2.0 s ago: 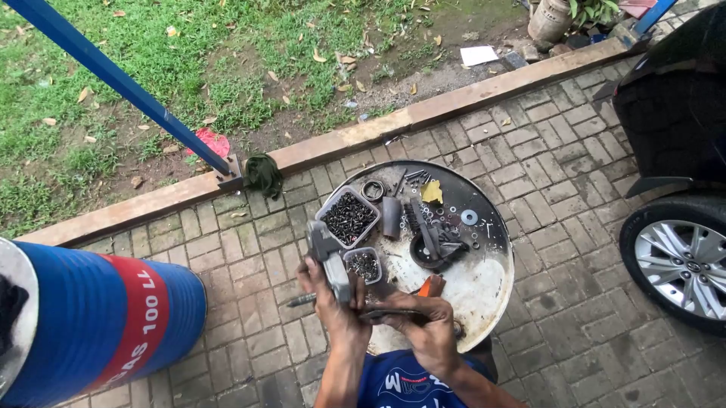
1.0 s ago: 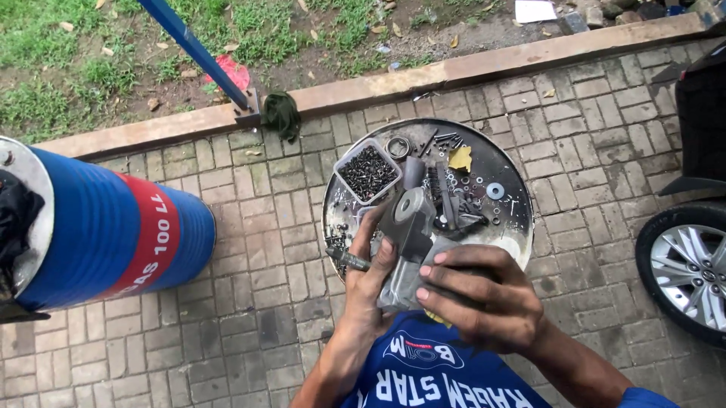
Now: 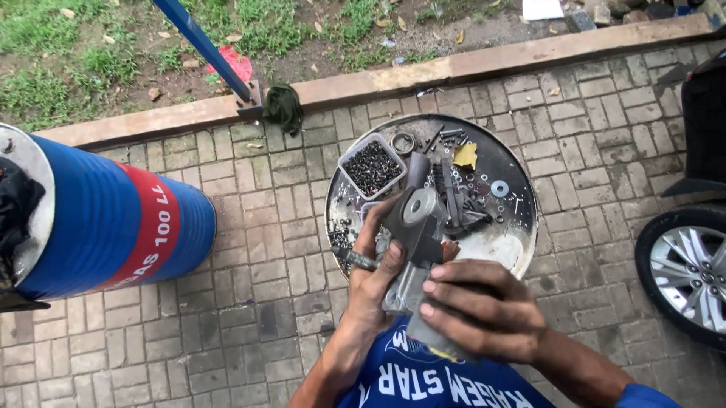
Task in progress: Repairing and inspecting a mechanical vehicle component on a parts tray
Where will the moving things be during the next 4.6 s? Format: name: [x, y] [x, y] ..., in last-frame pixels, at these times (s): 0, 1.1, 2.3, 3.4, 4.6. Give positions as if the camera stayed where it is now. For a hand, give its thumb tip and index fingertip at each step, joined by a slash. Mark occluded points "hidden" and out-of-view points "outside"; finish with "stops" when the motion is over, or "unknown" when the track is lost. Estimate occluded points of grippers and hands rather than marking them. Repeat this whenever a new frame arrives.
grey metal and black rubber engine mount with stud: [414, 245] [419, 249] [431, 250] [397, 254] [375, 259]
folded piece of dark grey sandpaper: [440, 318] [439, 321] [426, 357] [457, 267] [454, 260]
left hand: [405, 250]/[405, 201] [413, 261]/[407, 208] [423, 259]/[419, 207] [369, 283]/[369, 221] [382, 269]/[354, 232]
right hand: [415, 327]/[424, 318] [413, 327]/[424, 319] [401, 346]/[412, 357] [436, 274]/[441, 249] [438, 279]/[429, 270]

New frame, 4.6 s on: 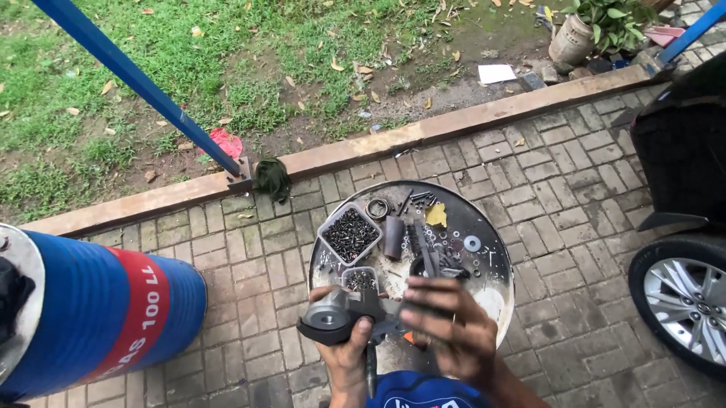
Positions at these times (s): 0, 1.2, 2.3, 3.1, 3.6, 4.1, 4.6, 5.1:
grey metal and black rubber engine mount with stud: [357, 314] [381, 325] [415, 315] [395, 320] stops
folded piece of dark grey sandpaper: [425, 308] [463, 338] [493, 348] [467, 304] [464, 309] [464, 326] [461, 335] [462, 337]
left hand: [364, 323]/[336, 289] [380, 322]/[367, 286] [405, 319]/[382, 271] [383, 328]/[356, 276] [390, 321]/[369, 277] [397, 321]/[380, 283] [397, 320]/[383, 281] [385, 317]/[372, 273]
right hand: [413, 328]/[403, 320] [447, 363]/[447, 357] [481, 391]/[482, 394] [452, 345]/[453, 337] [455, 338]/[443, 334] [462, 364]/[445, 357] [463, 372]/[450, 367] [462, 372]/[450, 368]

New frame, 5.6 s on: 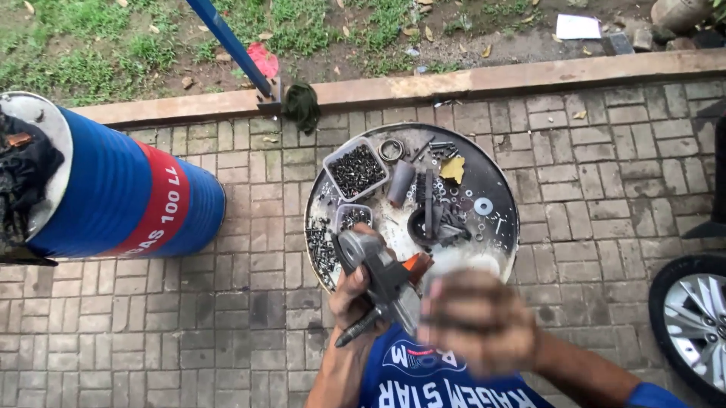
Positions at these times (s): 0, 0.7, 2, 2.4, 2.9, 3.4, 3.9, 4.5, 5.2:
folded piece of dark grey sandpaper: [440, 309] [439, 304] [441, 324] [448, 286] [438, 312] [444, 320] [440, 311] [440, 311] [441, 321]
left hand: [366, 272]/[371, 240] [356, 273]/[368, 230] [372, 280]/[374, 239] [376, 279]/[377, 236] [378, 286]/[377, 240] [383, 288]/[378, 241] stops
right hand: [437, 334]/[421, 333] [429, 330]/[421, 331] [421, 354]/[421, 354] [442, 305]/[424, 310] [434, 343]/[417, 337] [418, 355]/[415, 355] [439, 337]/[421, 333] [437, 336]/[421, 340] [435, 350]/[417, 348]

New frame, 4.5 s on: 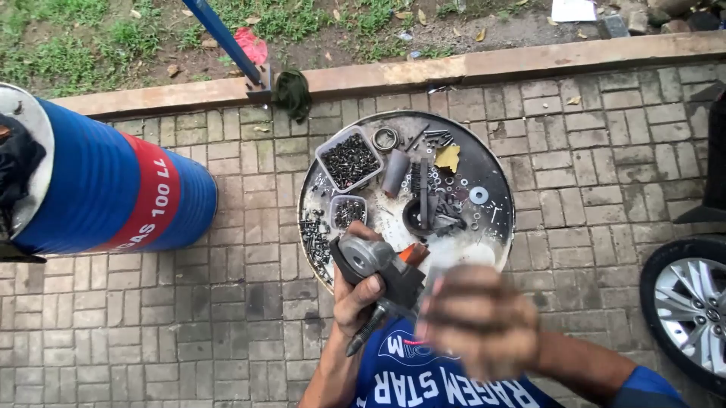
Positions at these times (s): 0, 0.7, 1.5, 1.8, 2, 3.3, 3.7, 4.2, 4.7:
grey metal and black rubber engine mount with stud: [386, 275] [387, 278] [384, 275] [379, 271] [380, 270] [371, 277] stops
folded piece of dark grey sandpaper: [438, 305] [439, 315] [448, 282] [446, 284] [449, 281] [449, 302] [449, 285] stops
left hand: [379, 284]/[374, 233] [380, 286]/[375, 237] [370, 277]/[370, 235] [366, 270]/[367, 234] [364, 267]/[366, 230] [354, 279]/[358, 234] [366, 288]/[363, 239] [367, 285]/[366, 241] [368, 281]/[366, 239]
right hand: [435, 330]/[419, 335] [433, 344]/[415, 343] [441, 302]/[423, 303] [440, 327]/[417, 321] [440, 298]/[426, 303] [427, 329]/[427, 334] [423, 307]/[426, 309] stops

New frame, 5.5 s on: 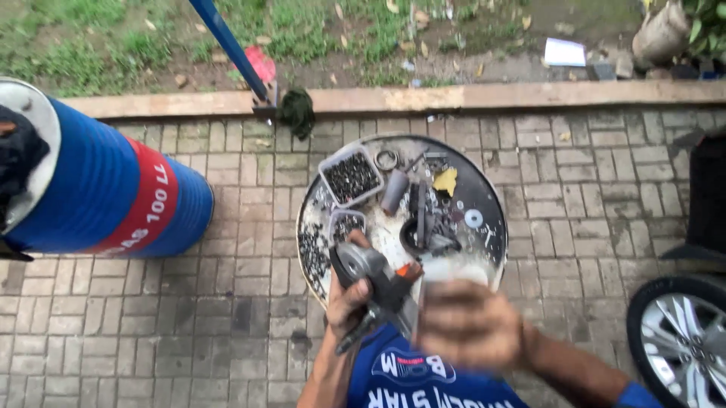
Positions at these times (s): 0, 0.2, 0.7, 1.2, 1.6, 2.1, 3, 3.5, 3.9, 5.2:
folded piece of dark grey sandpaper: [438, 309] [444, 281] [446, 274] [449, 279] [445, 323] [440, 317] [449, 245] [431, 250] [444, 266] [442, 320]
left hand: [367, 287]/[369, 246] [372, 289]/[374, 249] [375, 289]/[376, 249] [379, 290]/[381, 249] [376, 292]/[379, 252] [378, 285]/[377, 245] [346, 287]/[366, 253] [339, 268]/[365, 249] [346, 264]/[362, 241] [391, 290]/[391, 259]
right hand: [419, 342]/[422, 343] [422, 312]/[429, 311] [423, 310]/[426, 304] [428, 308]/[429, 309] [416, 358]/[424, 365] [413, 350]/[420, 355] [440, 251]/[472, 213] [423, 278]/[439, 253] [455, 260]/[455, 244] [439, 339]/[433, 331]

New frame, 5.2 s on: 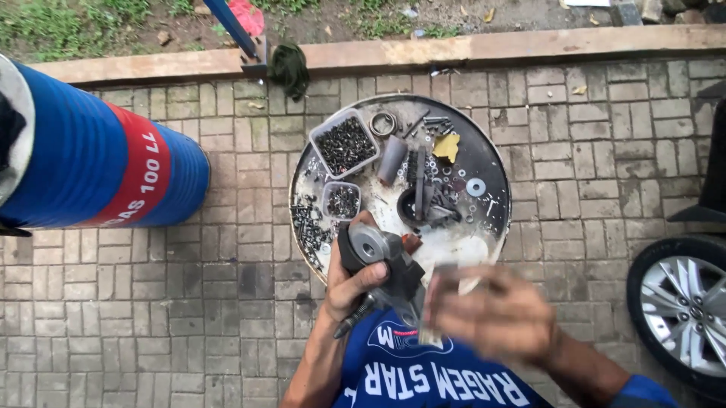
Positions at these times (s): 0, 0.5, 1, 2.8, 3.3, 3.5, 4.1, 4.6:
grey metal and black rubber engine mount with stud: [386, 264] [386, 262] [383, 256] [375, 260] [374, 258] stops
folded piece of dark grey sandpaper: [437, 304] [432, 305] [426, 302] [429, 314] [430, 310] [428, 310] [420, 300] [420, 305]
left hand: [383, 272]/[384, 238] [382, 268]/[380, 221] [378, 260]/[374, 210] [365, 259]/[368, 216] [361, 254]/[364, 211] [360, 251]/[362, 210] [359, 257]/[361, 225] [360, 261]/[355, 215]
right hand: [433, 323]/[427, 316] [424, 317]/[423, 315] [426, 313]/[419, 308] [421, 331]/[422, 331] [425, 330]/[421, 326] [445, 282]/[436, 283] [426, 309]/[417, 310] [419, 311]/[411, 315]

